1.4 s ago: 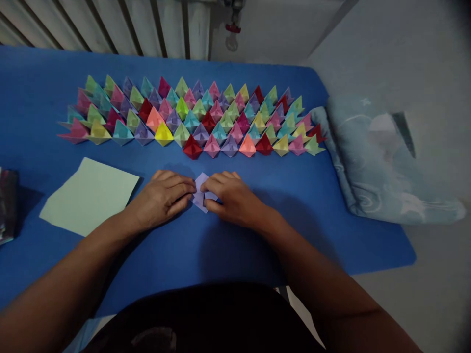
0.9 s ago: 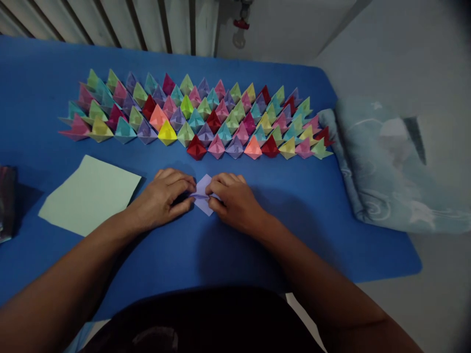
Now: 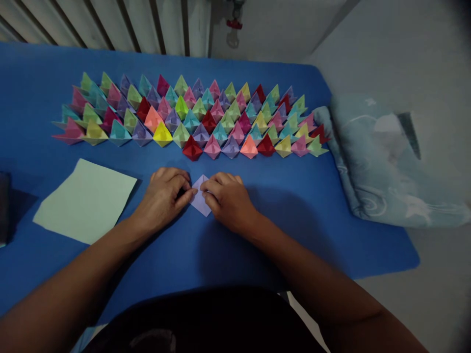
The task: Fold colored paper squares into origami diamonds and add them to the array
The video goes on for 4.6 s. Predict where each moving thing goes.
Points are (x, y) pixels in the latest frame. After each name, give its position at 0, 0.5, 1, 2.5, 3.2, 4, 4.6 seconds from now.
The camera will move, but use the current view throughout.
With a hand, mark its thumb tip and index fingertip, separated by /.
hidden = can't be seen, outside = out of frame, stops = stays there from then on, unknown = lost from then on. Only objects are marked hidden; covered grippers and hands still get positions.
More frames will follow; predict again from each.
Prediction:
lavender folded origami paper: (202, 195) (202, 196) (203, 196) (200, 196) (202, 182) (212, 187) (202, 200)
left hand: (194, 188)/(188, 191) (195, 188)/(192, 189) (190, 196)/(202, 191) (199, 186)/(203, 179) (198, 178)/(194, 167) (210, 192)/(199, 187) (198, 190)/(183, 192)
right hand: (204, 192)/(199, 191) (201, 189)/(198, 186) (203, 188)/(198, 178) (205, 190)/(201, 172) (222, 168)/(224, 152) (205, 186)/(203, 181) (196, 199)/(194, 192)

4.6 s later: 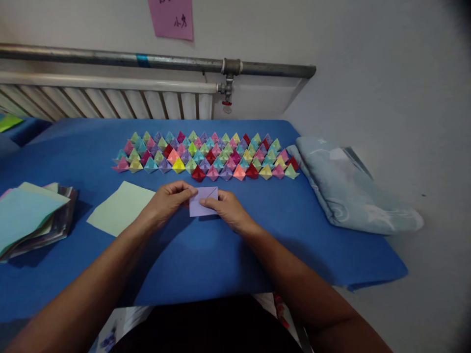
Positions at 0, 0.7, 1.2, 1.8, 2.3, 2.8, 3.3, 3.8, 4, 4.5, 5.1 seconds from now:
lavender folded origami paper: (204, 201) (199, 204) (199, 216) (200, 211) stops
left hand: (201, 191)/(192, 196) (189, 202)/(193, 204) (190, 225)/(195, 221) (193, 211)/(189, 215) (193, 209)/(186, 215) (193, 210)/(186, 213) (193, 210)/(186, 213) (190, 212)/(181, 211) (187, 211)/(182, 210) (195, 217)/(202, 211) (192, 213)/(201, 208)
right hand: (200, 201)/(199, 198) (201, 205)/(196, 205) (204, 224)/(197, 216) (209, 212)/(211, 217) (208, 211)/(211, 215) (209, 210)/(210, 213) (207, 218)/(196, 216) (209, 218)/(196, 217) stops

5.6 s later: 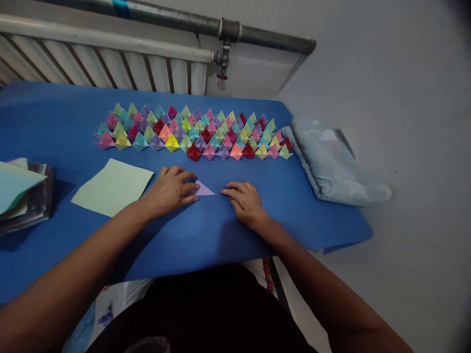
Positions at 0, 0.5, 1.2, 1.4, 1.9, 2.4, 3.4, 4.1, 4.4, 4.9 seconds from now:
lavender folded origami paper: (201, 189) (202, 189) (206, 177) (208, 177) (205, 175) (204, 175) (199, 182) (195, 183) (199, 180) (200, 180)
left hand: (195, 194)/(198, 188) (196, 188)/(197, 187) (196, 183)/(202, 177) (200, 183)/(204, 176) (196, 179)/(199, 176) (195, 176)/(198, 176) (190, 182)/(195, 173) (189, 182)/(197, 173) (194, 182)/(197, 171) (192, 182)/(195, 176)
right hand: (231, 197)/(219, 192) (229, 197)/(219, 191) (203, 187)/(207, 185) (204, 183)/(207, 180) (206, 177)/(203, 177) (208, 178)/(203, 178) (208, 184)/(196, 180) (204, 186)/(193, 182) (209, 184)/(198, 178) (212, 182)/(200, 178)

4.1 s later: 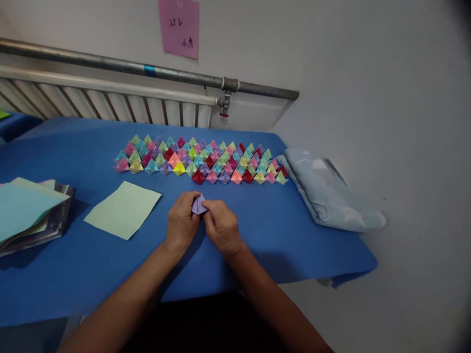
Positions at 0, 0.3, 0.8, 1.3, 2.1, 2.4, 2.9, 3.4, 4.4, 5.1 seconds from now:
lavender folded origami paper: (199, 205) (203, 202) (204, 203) (205, 205) (201, 206) (202, 209) (201, 211) (200, 213) (192, 211) (202, 216)
left hand: (194, 204)/(201, 196) (198, 204)/(201, 194) (197, 205)/(200, 198) (196, 208)/(203, 200) (203, 202)/(194, 194) (202, 202)/(199, 202) (199, 203)/(197, 206) (199, 202)/(197, 207) (191, 198)/(188, 206) (191, 224)/(200, 216)
right hand: (208, 208)/(197, 204) (212, 206)/(202, 201) (214, 205)/(204, 201) (216, 205)/(205, 202) (206, 203)/(204, 201) (205, 204)/(203, 206) (203, 205)/(202, 211) (203, 205)/(203, 213) (193, 217)/(200, 225) (202, 223)/(206, 229)

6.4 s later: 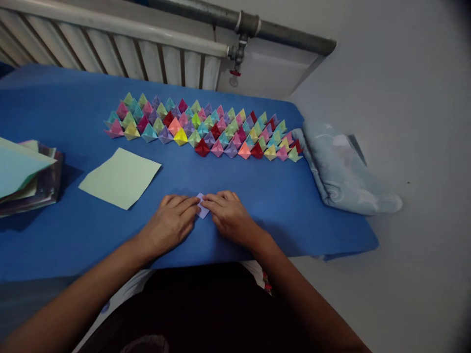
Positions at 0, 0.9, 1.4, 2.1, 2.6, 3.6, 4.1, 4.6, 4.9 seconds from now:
left hand: (193, 215)/(201, 210) (196, 211)/(197, 208) (195, 210)/(197, 207) (196, 210)/(199, 209) (195, 209)/(203, 205) (200, 203)/(201, 204) (203, 197)/(199, 203) (202, 194)/(198, 202) (202, 194)/(196, 201)
right hand: (213, 212)/(198, 204) (210, 210)/(202, 208) (212, 208)/(202, 200) (210, 211)/(202, 205) (211, 208)/(202, 202) (212, 201)/(209, 204) (211, 197)/(210, 204) stops

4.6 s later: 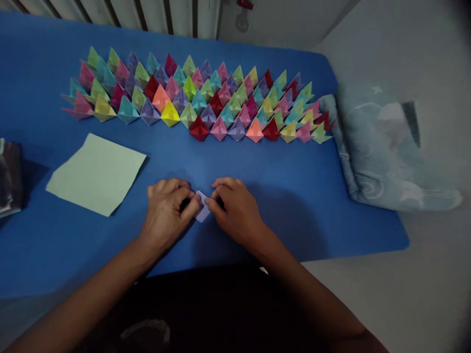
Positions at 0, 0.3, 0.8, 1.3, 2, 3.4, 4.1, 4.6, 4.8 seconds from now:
left hand: (199, 194)/(195, 201) (199, 193)/(193, 201) (197, 196)/(186, 199) (187, 206)/(195, 202) (185, 216)/(198, 206) (201, 203)/(184, 197) (192, 201)/(194, 203) (190, 220)/(199, 212) (190, 222)/(200, 212)
right hand: (207, 196)/(211, 203) (206, 194)/(212, 203) (207, 198)/(214, 203) (208, 198)/(215, 201) (207, 197)/(215, 201) (216, 207)/(216, 200) (212, 204)/(204, 201) (209, 214)/(199, 209) (215, 213)/(199, 207)

